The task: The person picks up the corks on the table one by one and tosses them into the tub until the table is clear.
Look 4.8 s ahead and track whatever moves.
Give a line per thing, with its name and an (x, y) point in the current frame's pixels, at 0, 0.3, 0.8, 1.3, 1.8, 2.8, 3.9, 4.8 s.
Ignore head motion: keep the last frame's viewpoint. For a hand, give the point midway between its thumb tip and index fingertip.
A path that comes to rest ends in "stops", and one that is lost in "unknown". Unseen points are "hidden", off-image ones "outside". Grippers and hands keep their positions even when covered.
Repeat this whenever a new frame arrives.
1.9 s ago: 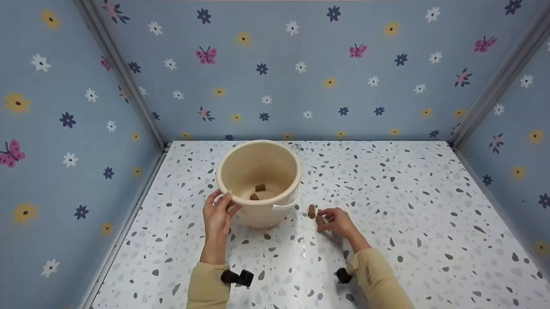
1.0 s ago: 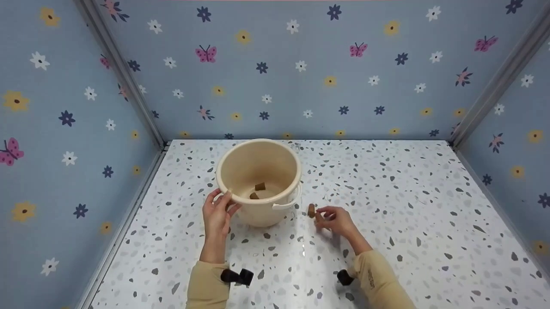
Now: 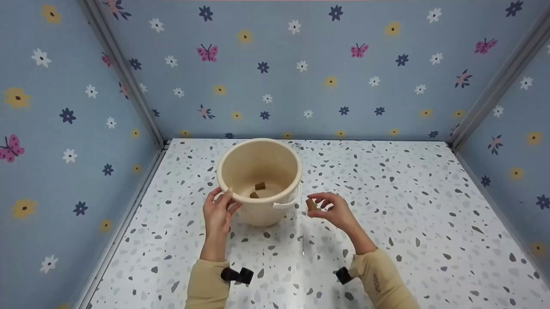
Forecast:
brown cork: (311, 204) (306, 202) (295, 187) (281, 175) (272, 171) hidden hidden hidden
right hand: (301, 201) (298, 197) (287, 184) (274, 172) (263, 167) (271, 165) (301, 179) (305, 194)

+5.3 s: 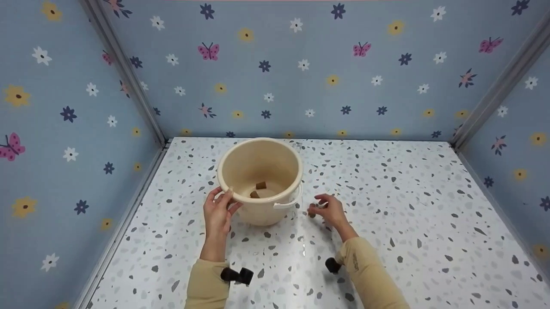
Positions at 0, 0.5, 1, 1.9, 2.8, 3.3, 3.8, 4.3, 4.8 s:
brown cork: (312, 210) (312, 209) (312, 209) (314, 210) (326, 199) (326, 191) (317, 182) (307, 178) (301, 176)
right hand: (306, 199) (305, 204) (305, 205) (306, 205) (319, 194) (319, 187) (309, 179) (300, 174) (294, 173)

